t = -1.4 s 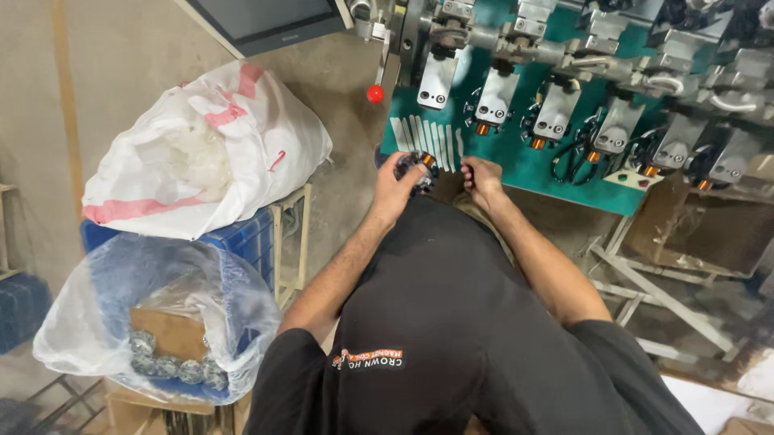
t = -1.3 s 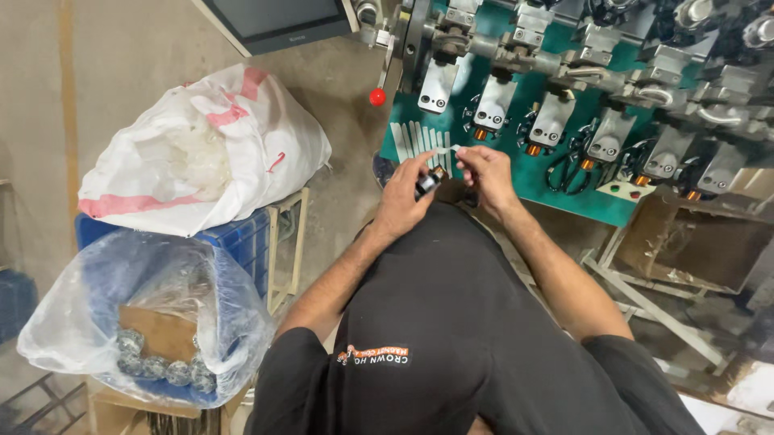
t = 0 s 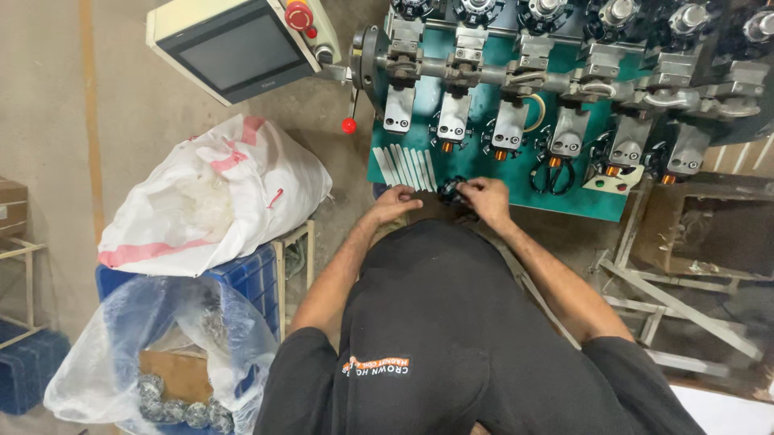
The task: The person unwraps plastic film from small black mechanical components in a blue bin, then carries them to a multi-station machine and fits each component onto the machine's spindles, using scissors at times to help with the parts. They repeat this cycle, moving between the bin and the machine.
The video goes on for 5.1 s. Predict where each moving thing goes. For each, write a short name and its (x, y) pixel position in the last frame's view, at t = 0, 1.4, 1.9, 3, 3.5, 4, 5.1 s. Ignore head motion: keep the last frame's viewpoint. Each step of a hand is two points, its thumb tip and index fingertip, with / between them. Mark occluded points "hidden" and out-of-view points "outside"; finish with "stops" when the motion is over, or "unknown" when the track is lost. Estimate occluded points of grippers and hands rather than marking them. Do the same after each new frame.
black stator with copper coil: (453, 192) hidden (470, 172) stops
black stator with copper coil: (450, 137) (434, 169) (426, 172) (415, 169) (390, 201) (418, 193) (477, 168)
left hand: (427, 196)/(418, 183) (433, 178)/(436, 151) (435, 164)/(434, 159) (417, 164)/(416, 157) (395, 199)/(391, 187) (423, 191)/(426, 172) (392, 202)/(395, 198)
right hand: (455, 183)/(461, 183) (464, 169)/(458, 170) (467, 172)/(460, 163) (451, 187)/(452, 188) (427, 172)/(426, 178) (454, 185)/(460, 189) (496, 170)/(500, 165)

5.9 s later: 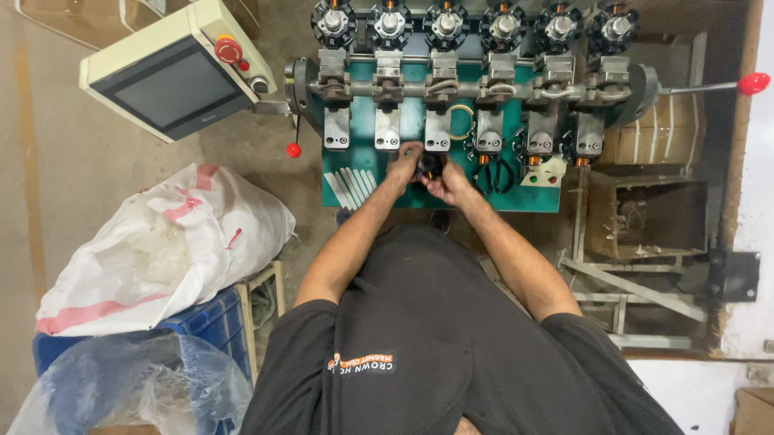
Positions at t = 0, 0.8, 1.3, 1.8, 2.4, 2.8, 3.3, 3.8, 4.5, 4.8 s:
black stator with copper coil: (412, 177) (412, 177) (412, 177) (412, 177) hidden hidden hidden hidden (531, 264) (651, 407)
black stator with copper coil: (419, 174) (419, 174) (419, 174) (419, 174) (419, 174) (419, 174) (419, 174) (470, 210) (539, 259) (666, 412)
black stator with copper coil: (429, 166) (392, 188) (380, 168) (338, 202) (342, 202) (373, 189) (382, 201) (432, 175) (546, 253) (681, 420)
white tape strip: (371, 182) (371, 182) (371, 182) (371, 182) (374, 199) (383, 177) (387, 206) hidden hidden hidden
left hand: (430, 140)/(430, 138) (395, 182)/(393, 174) (385, 163)/(384, 158) (347, 199)/(348, 198) (363, 209)/(352, 188) (374, 193)/(382, 173) (383, 220)/(389, 170) (441, 177)/(434, 157) (453, 166)/(456, 164) (449, 136)/(464, 137)
right hand: (444, 136)/(421, 157) (406, 174)/(403, 170) (397, 188)/(393, 182) (382, 207)/(382, 213) (387, 199)/(397, 205) (401, 172)/(404, 173) (398, 219)/(394, 199) (437, 181)/(442, 175) (546, 249)/(529, 245) (684, 412)/(670, 406)

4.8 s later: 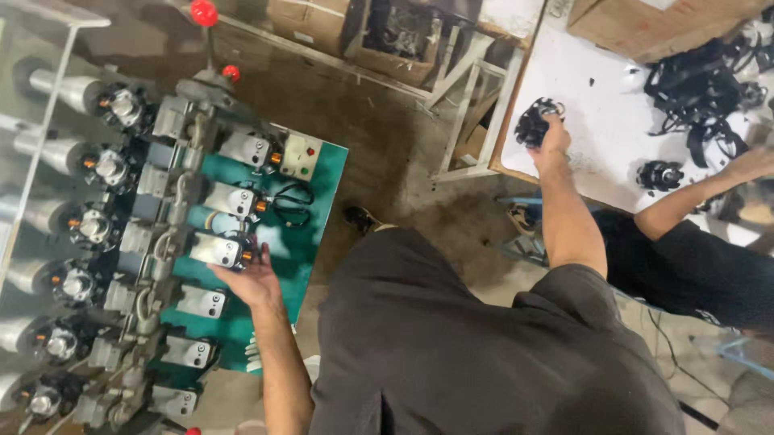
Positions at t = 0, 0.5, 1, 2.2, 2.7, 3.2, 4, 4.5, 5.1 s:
black stator with copper coil: (531, 132) (578, 111) stops
black stator with copper coil: (537, 123) (592, 108) stops
black stator with copper coil: (545, 115) (606, 106) stops
black stator with copper coil: (235, 251) (235, 251) (224, 251) (231, 337) (245, 340) (229, 335) (286, 375) (244, 384) (239, 366)
white tape strip: (261, 332) (261, 332) (261, 332) hidden hidden hidden (263, 333) (252, 346) (242, 349)
left hand: (206, 263)/(220, 236) (198, 259)/(205, 239) (183, 251)/(193, 230) (237, 346)/(209, 344) (243, 329)/(224, 335) (221, 335)/(221, 328) (279, 376)/(270, 374) (245, 374)/(222, 380) (247, 377)/(193, 376)
right hand: (542, 105)/(537, 109) (552, 100)/(531, 107) (223, 228)/(228, 239) (240, 299)/(254, 306) (234, 321)/(228, 322) (235, 355)/(227, 359) (259, 342)/(264, 342) (253, 341)/(266, 334) (247, 363)/(219, 365)

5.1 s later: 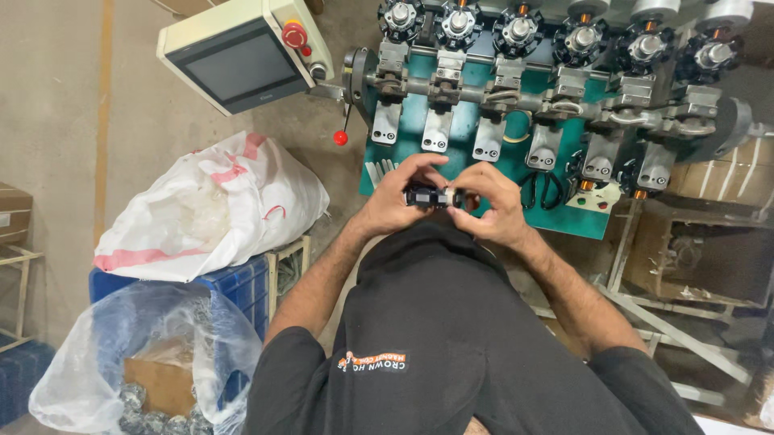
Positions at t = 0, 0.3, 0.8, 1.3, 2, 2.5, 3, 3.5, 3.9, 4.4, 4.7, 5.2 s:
black stator with copper coil: (438, 197) (425, 205) (451, 175) (441, 173) stops
black stator with copper coil: (589, 174) (589, 174) (589, 174) (589, 178) (455, 186) (437, 183) (428, 181) (412, 177) (365, 209) (384, 205) (411, 204) (430, 207)
white tape strip: (402, 181) (402, 181) (402, 181) (402, 181) (402, 181) (402, 181) (402, 181) (402, 181) (402, 181) (399, 193) (421, 192) (435, 210)
left hand: (433, 209)/(443, 165) (434, 194)/(433, 191) (489, 167)/(487, 166) (578, 136)/(574, 134) (464, 184)/(458, 173) (440, 175)/(444, 171) (417, 161)/(432, 164) (416, 172)/(416, 165) (370, 201)/(373, 199) (395, 209)/(386, 188) (406, 197)/(423, 188) (424, 221)/(438, 169)
right hand: (451, 210)/(453, 187) (428, 196)/(435, 194) (545, 190)/(525, 197) (620, 150)/(581, 165) (481, 185)/(470, 196) (476, 199)/(473, 195) (451, 176)/(450, 171) (435, 198)/(437, 200) (400, 196)/(395, 202) (417, 200)/(426, 208) (437, 190)/(442, 193) (439, 220)/(443, 202)

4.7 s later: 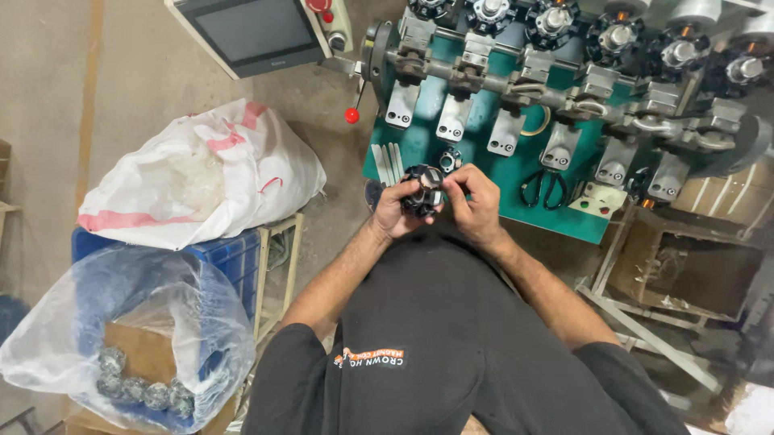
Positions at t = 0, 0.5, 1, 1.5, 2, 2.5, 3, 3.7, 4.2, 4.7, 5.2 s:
black stator with copper coil: (422, 191) (441, 196) (450, 168) (454, 159) stops
black stator with copper coil: (648, 191) (648, 191) (648, 191) (648, 191) (647, 196) (583, 210) (465, 181) (443, 182) (441, 161) (395, 167) (374, 192)
white tape strip: (432, 180) (445, 199) hidden hidden hidden hidden hidden hidden hidden hidden hidden
left hand: (417, 183)/(435, 175) (433, 209)/(453, 158) (452, 155)/(448, 147) (439, 187)/(441, 192) (646, 159)/(642, 160) (599, 193)/(576, 172) (478, 171)/(477, 161) (433, 156)/(451, 167) (436, 155)/(440, 148) (399, 165)/(398, 158) (383, 199)/(375, 182)
right hand: (448, 179)/(453, 183) (448, 210)/(455, 192) (455, 164)/(457, 162) (532, 212)/(527, 207) (716, 183)/(664, 179) (586, 182)/(584, 206) (494, 184)/(493, 182) (459, 165)/(455, 158) (454, 165)/(453, 164) (413, 196)/(412, 202) (398, 165)/(399, 171)

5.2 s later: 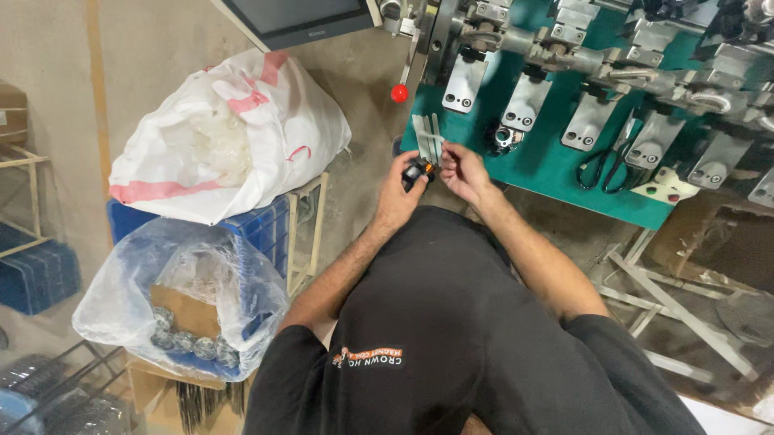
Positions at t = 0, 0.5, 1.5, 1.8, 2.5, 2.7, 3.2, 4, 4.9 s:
black stator with copper coil: hidden hidden hidden hidden (670, 356) outside outside hidden hidden
black stator with copper coil: (504, 137) (504, 137) hidden hidden (675, 359) outside outside hidden hidden
black stator with copper coil: (416, 173) (466, 176) (508, 137) (517, 139) (692, 369) outside outside hidden hidden
white tape strip: (432, 138) (477, 157) hidden hidden hidden hidden hidden hidden hidden
left hand: (424, 178)/(415, 158) (463, 166)/(473, 149) (515, 134)/(501, 109) (533, 120)/(524, 104) (559, 231)/(559, 218) (548, 225)/(543, 215) (511, 203)/(499, 204) (385, 235)/(384, 231) (247, 274)/(240, 276)
right hand: (442, 138)/(443, 145) (494, 157)/(501, 163) (511, 137)/(517, 134) (521, 118)/(510, 125) (685, 349)/(678, 342) outside (708, 422)/(707, 419) (428, 185)/(426, 186) (301, 204)/(307, 204)

